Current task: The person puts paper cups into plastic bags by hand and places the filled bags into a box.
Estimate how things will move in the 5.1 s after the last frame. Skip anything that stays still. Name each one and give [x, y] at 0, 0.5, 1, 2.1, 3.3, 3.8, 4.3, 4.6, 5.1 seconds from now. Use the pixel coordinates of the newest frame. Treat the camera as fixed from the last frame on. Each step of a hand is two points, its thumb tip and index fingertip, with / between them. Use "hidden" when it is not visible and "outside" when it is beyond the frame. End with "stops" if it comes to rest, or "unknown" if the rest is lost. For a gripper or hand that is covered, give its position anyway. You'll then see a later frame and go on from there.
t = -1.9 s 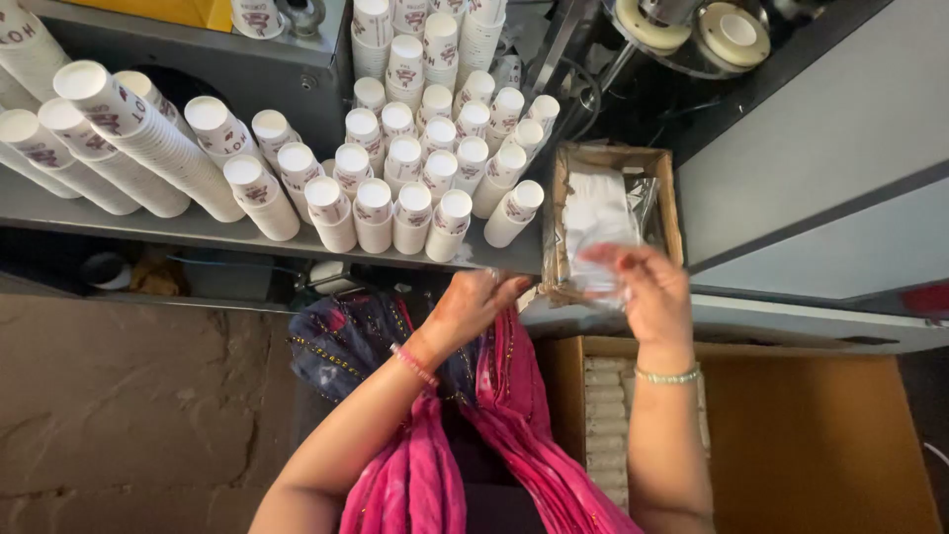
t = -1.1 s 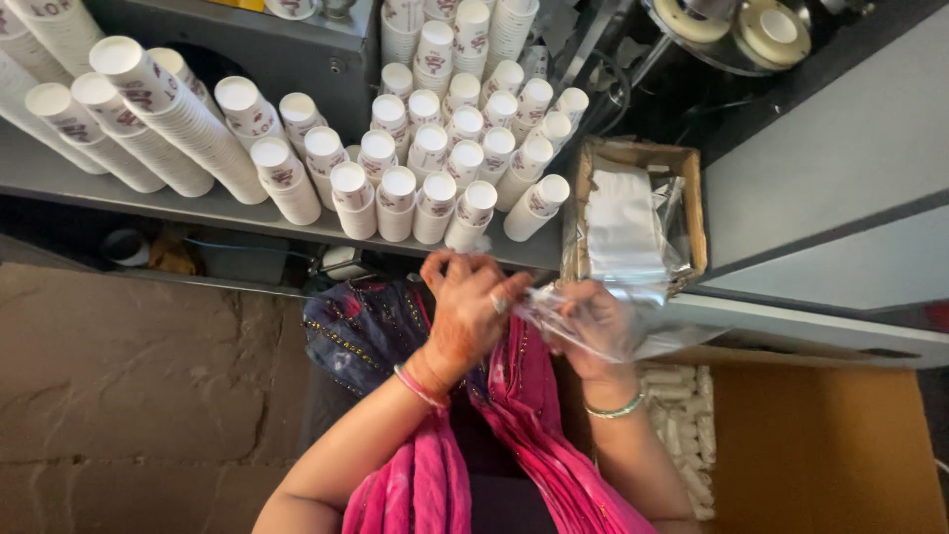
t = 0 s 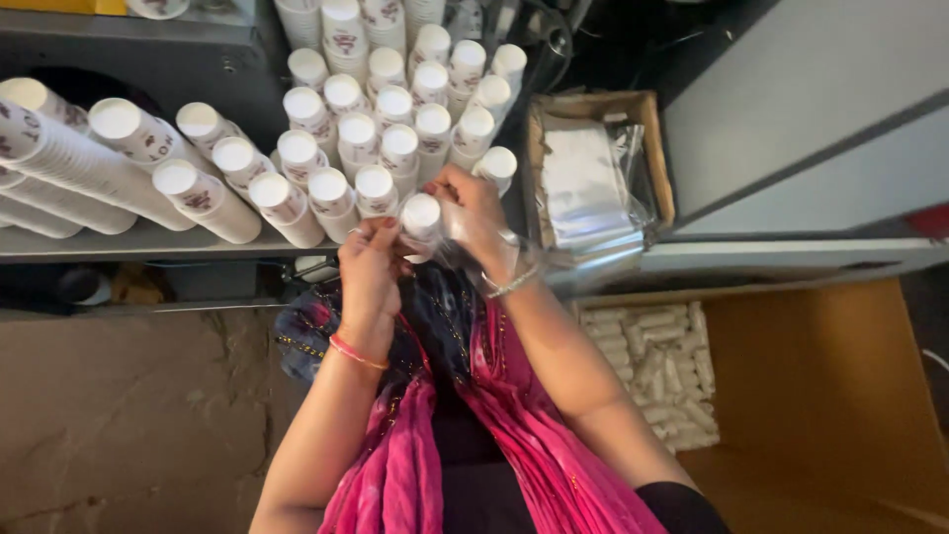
stack of white paper cups: [420, 227] [452, 336] [482, 379] hidden hidden hidden hidden hidden hidden
stack of white paper cups: [494, 171] [494, 171] [494, 171] [494, 171] [494, 171] [494, 171] [494, 171] [494, 171] [465, 242]
clear plastic bag: [497, 258] [451, 340] [483, 375] hidden hidden hidden hidden hidden hidden
clear plastic bag: hidden hidden hidden [586, 174] [522, 298] [511, 320] [533, 325] [568, 258] [489, 254]
left hand: [390, 220]/[397, 221] [424, 239]/[419, 230] [522, 324]/[507, 313] [494, 294]/[493, 288] [427, 256]/[443, 255] [482, 275]/[490, 255] [503, 293]/[492, 297] [496, 228]/[505, 229] [453, 232]/[449, 229]
right hand: [432, 191]/[430, 191] [440, 244]/[440, 241] [509, 354]/[520, 338] [618, 142]/[619, 139] [546, 284]/[538, 267] [512, 264]/[507, 261] [503, 282]/[509, 280] [539, 191]/[537, 194] [485, 200]/[494, 200]

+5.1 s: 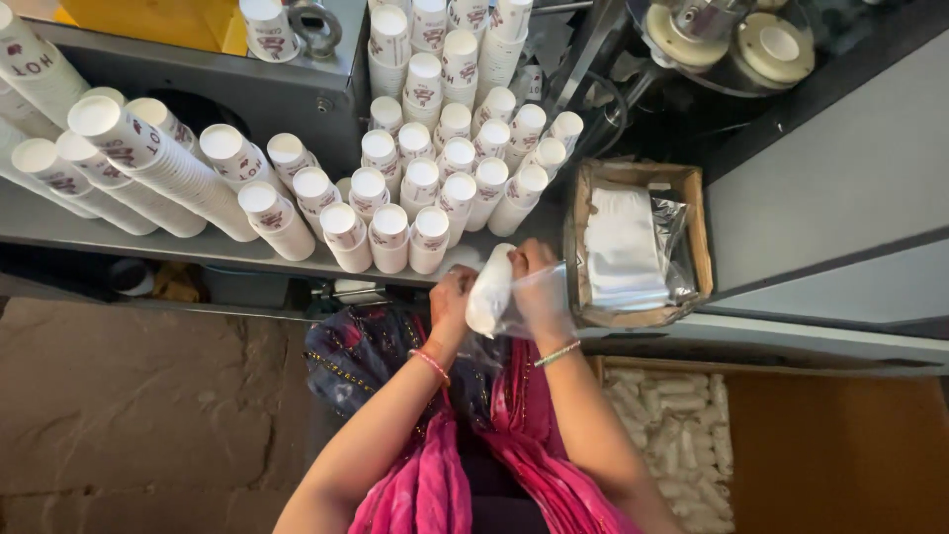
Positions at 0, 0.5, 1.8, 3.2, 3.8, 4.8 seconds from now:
stack of white paper cups: [491, 291] [503, 398] hidden hidden hidden hidden
stack of white paper cups: [517, 200] [517, 200] [517, 200] [517, 200] [517, 200] [485, 311]
clear plastic bag: [512, 304] [504, 391] hidden hidden hidden hidden
clear plastic bag: hidden hidden [505, 325] [516, 325] [498, 363] [486, 315]
left hand: [479, 278]/[475, 274] [498, 280]/[503, 279] [480, 297]/[477, 302] [464, 309]/[472, 316] [466, 310]/[473, 325] [455, 291]/[458, 284]
right hand: [514, 252]/[523, 253] [498, 316]/[503, 310] [517, 262]/[520, 264] [546, 299]/[537, 309] [506, 328]/[508, 327] [496, 270]/[500, 258]

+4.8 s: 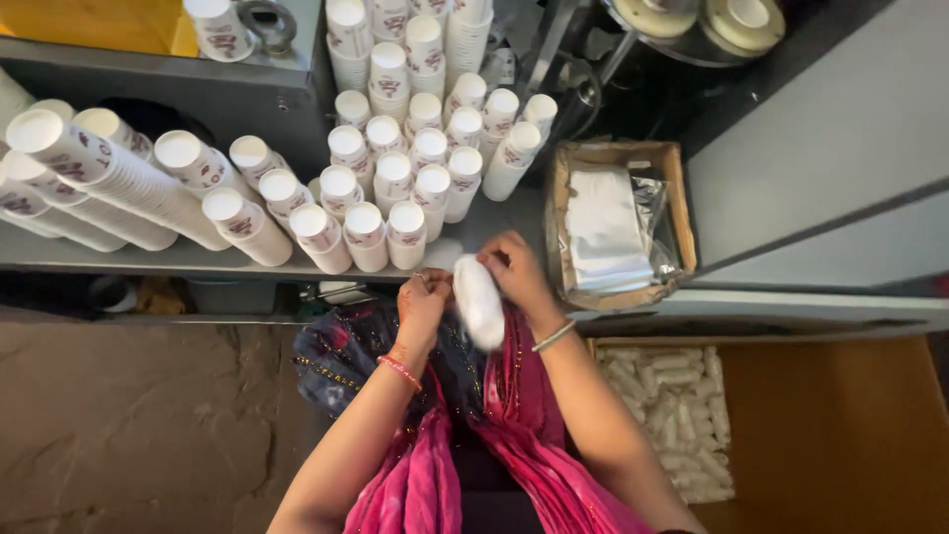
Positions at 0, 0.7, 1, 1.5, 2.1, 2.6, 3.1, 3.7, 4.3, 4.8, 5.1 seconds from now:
stack of white paper cups: [477, 301] [501, 398] [647, 391] hidden hidden hidden hidden hidden hidden hidden hidden
stack of white paper cups: [510, 162] [510, 162] [510, 162] [510, 162] [510, 162] [503, 154] [471, 219] [471, 219] [485, 238] [489, 390] [484, 401]
clear plastic bag: [479, 306] [501, 396] [647, 391] hidden hidden hidden hidden hidden hidden hidden hidden
clear plastic bag: hidden hidden hidden [599, 239] [563, 306] [502, 386] [492, 345] [519, 314] [514, 181] [491, 388] [484, 397]
left hand: [447, 283]/[449, 276] [532, 352]/[522, 330] [520, 308]/[521, 306] [593, 290]/[588, 252] [536, 256]/[541, 254] [498, 333]/[493, 327] [473, 293]/[475, 274] [503, 325]/[490, 325] [462, 248]/[467, 243] [470, 280]/[476, 274] [514, 349]/[510, 334]
right hand: [486, 259]/[489, 247] [524, 381]/[541, 357] [613, 250]/[617, 249] [621, 224]/[615, 213] [591, 308]/[579, 304] [508, 146]/[529, 134] [487, 298]/[478, 282] [487, 296]/[497, 297] [516, 232]/[509, 205] [476, 311]/[474, 308] [518, 336]/[524, 330]

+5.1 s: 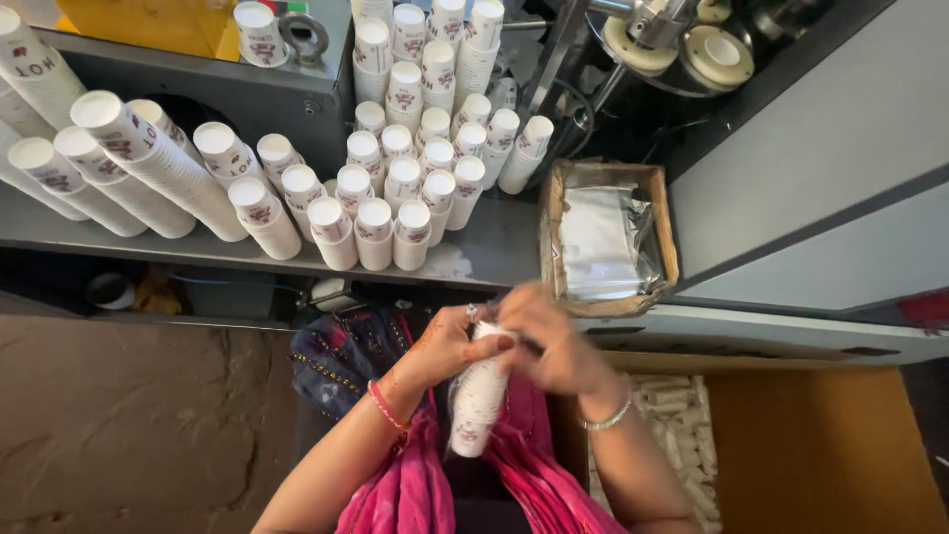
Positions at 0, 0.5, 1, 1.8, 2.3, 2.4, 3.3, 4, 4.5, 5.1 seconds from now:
stack of white paper cups: [525, 154] [525, 154] [525, 154] [497, 198] [470, 240] [470, 240] [470, 240] [470, 240] [470, 240] [487, 325]
clear plastic bag: hidden [585, 242] [587, 248] [502, 351] [515, 298] [512, 276] [526, 306] [501, 365] [517, 297] [498, 338]
left hand: [508, 348]/[504, 335] [500, 321]/[500, 318] [508, 277]/[502, 265] [492, 318]/[483, 310] [480, 295]/[485, 279] [448, 288]/[457, 263] [451, 301]/[466, 286] [487, 339]/[476, 341] [478, 265]/[483, 260] [462, 297]/[462, 289]
right hand: [514, 330]/[520, 324] [585, 206]/[603, 183] [595, 268]/[600, 249] [532, 167]/[549, 157] [533, 270]/[520, 259] [531, 289]/[519, 274] [513, 308]/[510, 303] [496, 325]/[496, 327] [519, 241]/[518, 239] [491, 265]/[491, 263]

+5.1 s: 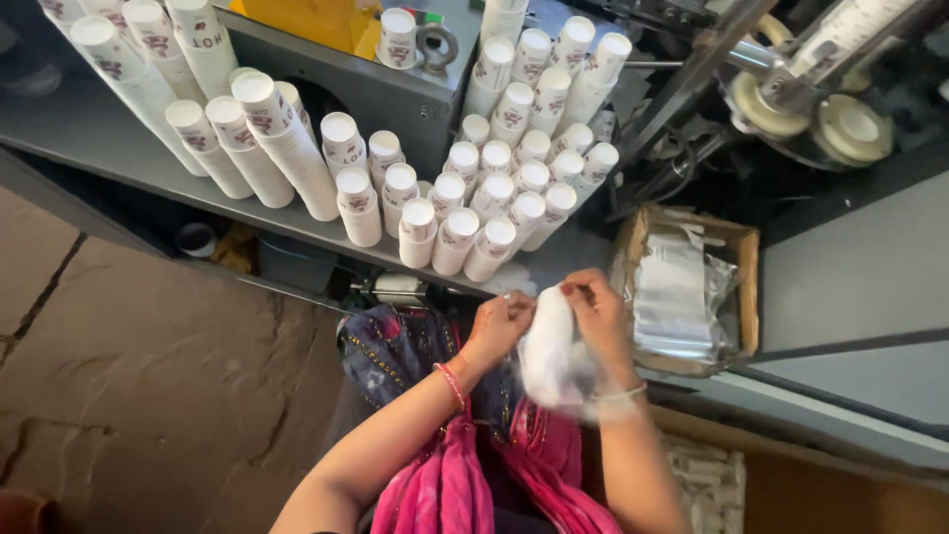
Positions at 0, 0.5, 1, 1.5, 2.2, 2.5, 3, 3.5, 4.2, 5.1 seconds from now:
stack of white paper cups: [549, 346] [558, 413] hidden hidden hidden hidden hidden hidden hidden hidden
stack of white paper cups: [549, 215] [549, 215] [549, 215] [549, 215] [549, 215] [549, 215] [549, 215] [546, 308] [538, 410] hidden
clear plastic bag: [556, 360] [556, 412] hidden hidden hidden hidden hidden hidden hidden hidden
clear plastic bag: hidden hidden hidden [528, 343] [567, 361] [576, 380] [587, 328] [584, 299] [542, 404] hidden
left hand: [529, 312]/[531, 305] [582, 373]/[586, 357] [593, 361]/[582, 354] [530, 307]/[518, 315] [553, 331]/[566, 311] [550, 334]/[554, 338] [552, 314]/[556, 308] [512, 303]/[515, 301] [571, 387]/[573, 348] [558, 344]/[560, 346]
right hand: [566, 287]/[566, 285] [602, 348]/[615, 341] [565, 415]/[569, 381] [561, 348]/[561, 358] [545, 366]/[543, 323] [586, 336]/[578, 348] [592, 295]/[595, 290] [552, 288]/[558, 285] [620, 317]/[622, 317] [679, 295]/[705, 284]

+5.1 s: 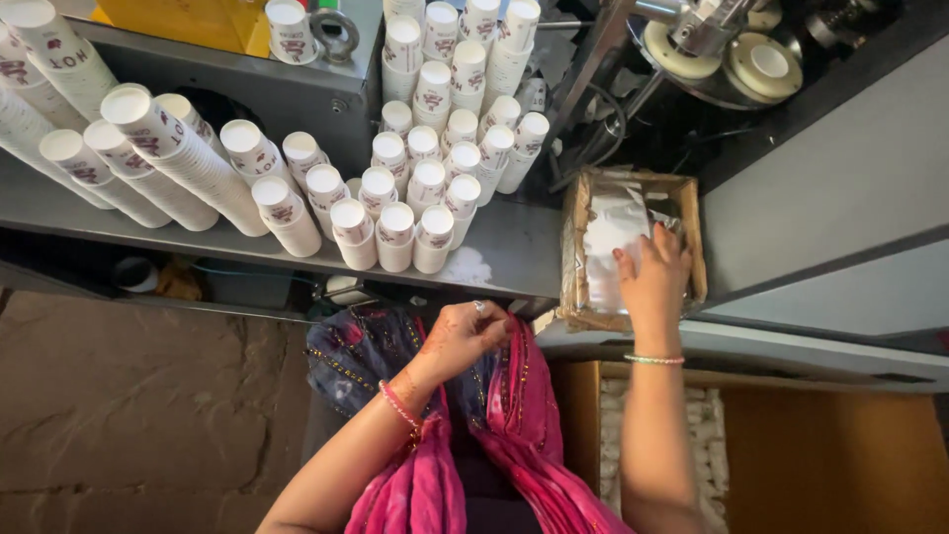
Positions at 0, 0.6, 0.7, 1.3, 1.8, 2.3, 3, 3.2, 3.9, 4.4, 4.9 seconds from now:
stack of white paper cups: [522, 151] [522, 151] [522, 151] [518, 160] [455, 257] [455, 257] [466, 245] [476, 270] [484, 397] hidden hidden
clear plastic bag: [612, 245] [561, 316] [549, 331] [484, 391] [502, 388] [543, 325] [569, 196] [506, 241] [482, 396] hidden hidden
clear plastic bag: hidden hidden hidden hidden hidden hidden hidden hidden hidden [614, 259] [595, 295]
left hand: [504, 322]/[507, 325] [531, 288]/[529, 271] [528, 301]/[537, 292] [492, 341]/[491, 342] [500, 339]/[513, 364] [477, 311]/[484, 320] [441, 257]/[448, 254] [441, 294]/[445, 290] [513, 356]/[509, 339] [520, 337]/[519, 332] [514, 311]/[515, 309]
right hand: [617, 253]/[641, 238] [583, 313]/[574, 308] [571, 331]/[562, 318] [523, 142]/[536, 123] [493, 259]/[500, 241] [511, 349]/[509, 326] [494, 211]/[498, 210] [484, 272]/[480, 259] [508, 336]/[517, 320] [620, 239]/[633, 225] [620, 292]/[611, 285]

